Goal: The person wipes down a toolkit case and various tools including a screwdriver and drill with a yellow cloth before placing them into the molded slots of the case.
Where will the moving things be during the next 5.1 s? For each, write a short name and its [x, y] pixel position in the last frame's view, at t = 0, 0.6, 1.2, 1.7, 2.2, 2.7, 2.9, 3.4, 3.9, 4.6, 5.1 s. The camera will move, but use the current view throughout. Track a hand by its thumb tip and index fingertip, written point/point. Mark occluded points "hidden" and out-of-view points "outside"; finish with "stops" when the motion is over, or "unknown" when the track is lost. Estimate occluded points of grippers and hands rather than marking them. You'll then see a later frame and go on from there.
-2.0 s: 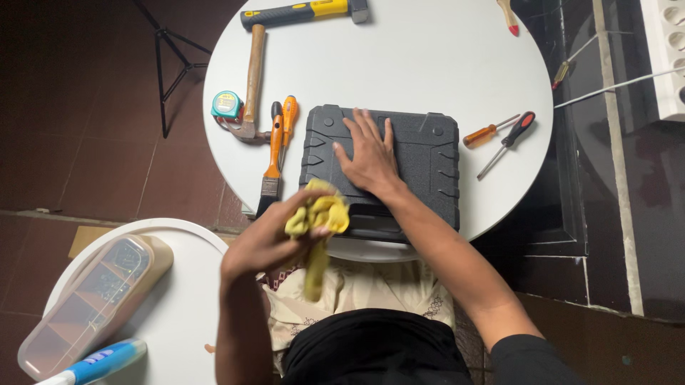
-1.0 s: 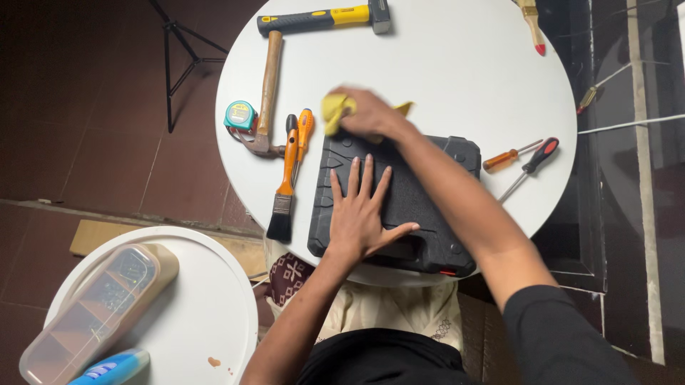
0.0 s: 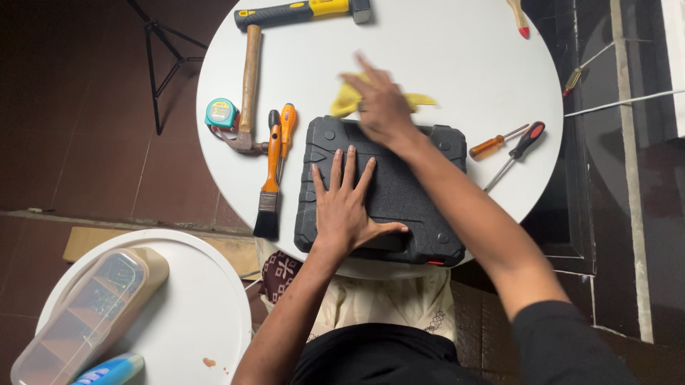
yellow cloth: [355, 98] [434, 122] [458, 160] [487, 196] [472, 202] [470, 274] [482, 254] [441, 279] [423, 305] [354, 291] [340, 273]
left hand: [407, 235]/[370, 156] [408, 234]/[371, 157] [407, 235]/[367, 159] [420, 241]/[391, 168] [424, 263]/[446, 220] [426, 258]/[444, 216] [431, 256]/[444, 212] [422, 239]/[446, 206] [400, 339]/[438, 277] [339, 295]/[354, 257] [334, 262]/[346, 246]
right hand: [363, 104]/[341, 75] [406, 118]/[433, 135] [456, 160]/[473, 136] [484, 194]/[487, 175] [471, 213]/[466, 181] [470, 286]/[468, 261] [484, 267]/[504, 238] [421, 292]/[435, 266] [427, 306]/[430, 276] [399, 278]/[393, 260] [363, 246]/[362, 207]

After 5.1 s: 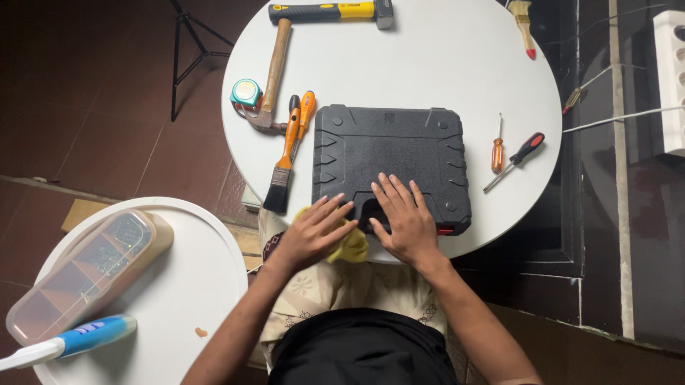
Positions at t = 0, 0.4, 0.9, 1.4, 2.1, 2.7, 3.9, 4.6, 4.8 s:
yellow cloth: [347, 245] [309, 212] [314, 151] [316, 198] [320, 251] [333, 241] [328, 207] [343, 180] [349, 181]
black plastic toolkit case: [391, 169] [391, 169] [391, 169] [391, 169] [392, 166] [396, 164] [428, 182] [394, 158] [395, 167]
left hand: [342, 235]/[355, 219] [303, 210]/[294, 170] [304, 138]/[291, 116] [312, 193]/[311, 168] [326, 257]/[309, 223] [340, 241]/[330, 206] [331, 200]/[331, 175] [348, 175]/[327, 153] [352, 175]/[333, 151]
right hand: [372, 222]/[374, 184] [374, 222]/[375, 185] [359, 239]/[375, 188] [360, 235]/[375, 189] [386, 237]/[382, 212] [383, 231]/[380, 215] [405, 162]/[424, 142] [380, 100]/[387, 98] [382, 110]/[386, 114]

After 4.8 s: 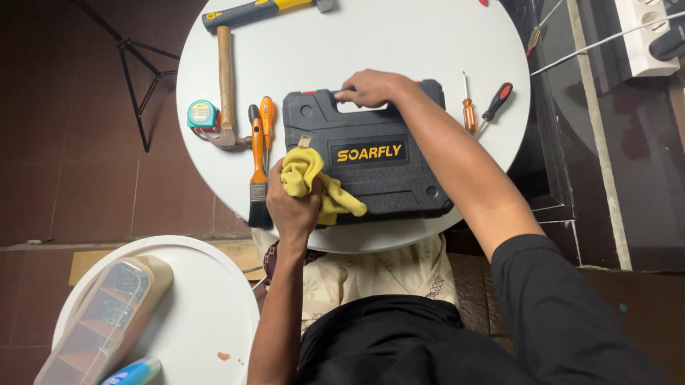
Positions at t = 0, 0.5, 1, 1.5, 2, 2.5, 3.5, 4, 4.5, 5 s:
yellow cloth: [315, 183] [313, 189] [294, 181] [310, 99] [340, 197] [298, 83] [293, 200] [311, 117] [340, 226] [357, 182]
black plastic toolkit case: [366, 151] [362, 164] stops
left hand: [317, 176]/[290, 156] [316, 184]/[292, 163] [284, 179]/[269, 162] [370, 221]/[309, 149] [355, 230]/[286, 192] [348, 237]/[271, 202] [333, 232]/[257, 211] [346, 239]/[272, 196] [336, 227]/[262, 201] [339, 244]/[273, 195]
right hand: [336, 97]/[343, 100] [331, 113]/[338, 108] [323, 241]/[288, 149] [333, 125]/[312, 91] [354, 233]/[333, 230] [296, 103]/[298, 69] [329, 212]/[302, 190] [328, 147]/[309, 122] [352, 258]/[346, 242] [367, 109]/[385, 117]

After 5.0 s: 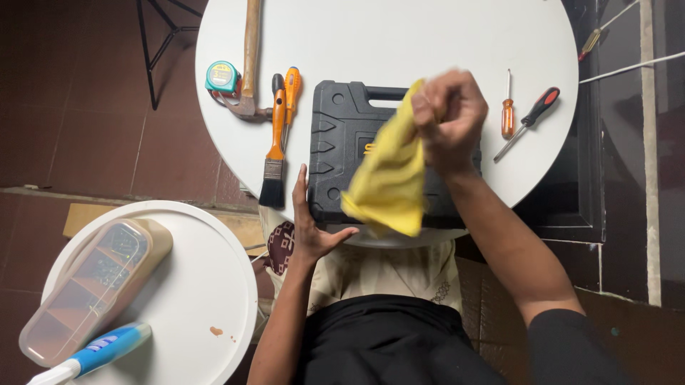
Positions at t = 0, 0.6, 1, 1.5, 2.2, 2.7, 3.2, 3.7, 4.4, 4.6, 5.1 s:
yellow cloth: [393, 171] [384, 159] [391, 223] [415, 102] [397, 206] [443, 89] [435, 143] [439, 209] [467, 125] [470, 170] [517, 191]
left hand: [359, 231]/[299, 173] [378, 221]/[363, 203] [379, 250]/[375, 236] [406, 210]/[374, 152] [403, 216]/[362, 144] [404, 229]/[376, 151] [406, 226]/[376, 153] [407, 225]/[381, 149] [461, 226]/[450, 158] stops
right hand: [417, 95]/[432, 106] [356, 185]/[346, 159] [379, 226]/[397, 189] [408, 107]/[420, 75] [404, 213]/[392, 207] [460, 97]/[445, 75] [442, 166]/[427, 148] [476, 223]/[450, 206] [479, 145]/[479, 108] [487, 196]/[478, 155] [540, 196]/[526, 167]

